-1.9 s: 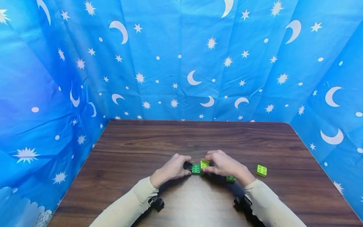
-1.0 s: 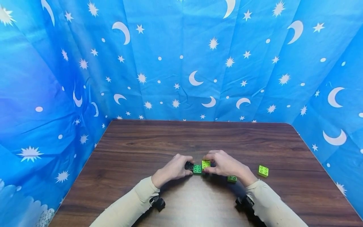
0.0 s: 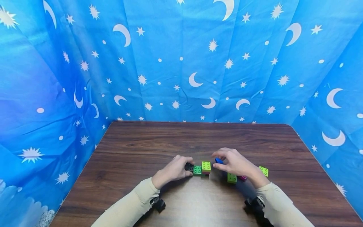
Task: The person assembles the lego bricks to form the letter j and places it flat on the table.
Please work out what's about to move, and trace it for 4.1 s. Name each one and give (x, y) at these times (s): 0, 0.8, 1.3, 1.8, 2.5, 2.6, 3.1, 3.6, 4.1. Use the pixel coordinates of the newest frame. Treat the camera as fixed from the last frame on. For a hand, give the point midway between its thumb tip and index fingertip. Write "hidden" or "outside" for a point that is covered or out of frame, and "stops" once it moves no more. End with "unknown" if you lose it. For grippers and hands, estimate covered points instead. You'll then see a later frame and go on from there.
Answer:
right hand: (215, 161) (221, 162) (225, 165) (229, 168) (230, 174) (231, 174) stops

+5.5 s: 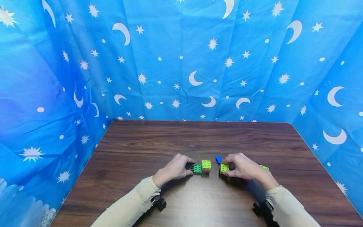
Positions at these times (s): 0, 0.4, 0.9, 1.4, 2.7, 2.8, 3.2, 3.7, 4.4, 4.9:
lime green square lego brick: (225, 168) (222, 166) (220, 162) (219, 160) (214, 160) (213, 160) (211, 161) (209, 161) stops
right hand: (225, 168) (222, 167) (220, 163) (219, 161) (213, 161) (212, 161) (211, 161) (209, 162) stops

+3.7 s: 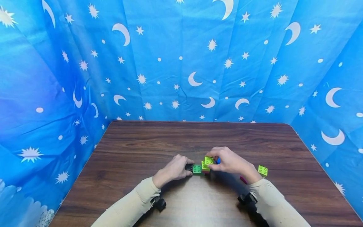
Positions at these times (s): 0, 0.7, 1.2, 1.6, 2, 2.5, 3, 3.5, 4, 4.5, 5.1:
right hand: (208, 162) (206, 162) (206, 163) (205, 162) (205, 162) (206, 163) (206, 164) (206, 163) (207, 162) (214, 158) (225, 155)

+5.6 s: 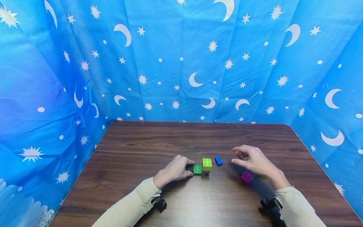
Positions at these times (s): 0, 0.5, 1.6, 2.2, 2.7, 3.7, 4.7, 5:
right hand: (234, 156) (240, 156) (255, 157) (259, 160) (262, 163) (261, 171) stops

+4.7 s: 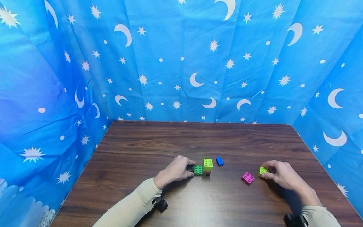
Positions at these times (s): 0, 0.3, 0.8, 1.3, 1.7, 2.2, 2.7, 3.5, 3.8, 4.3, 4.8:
lime green square lego brick: (264, 171) (262, 170) (260, 165) (253, 159) (248, 157) (239, 154) (230, 154) (218, 156) (215, 156) (211, 157) (209, 159)
right hand: (263, 172) (262, 169) (261, 163) (254, 158) (248, 156) (239, 154) (230, 153) (219, 155) (215, 155) (211, 156) (209, 158)

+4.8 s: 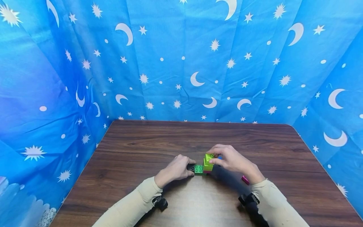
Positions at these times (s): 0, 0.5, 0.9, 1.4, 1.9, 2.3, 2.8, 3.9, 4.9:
right hand: (210, 158) (209, 159) (208, 159) (208, 159) (210, 162) (209, 162) (208, 160) (215, 157) (229, 158)

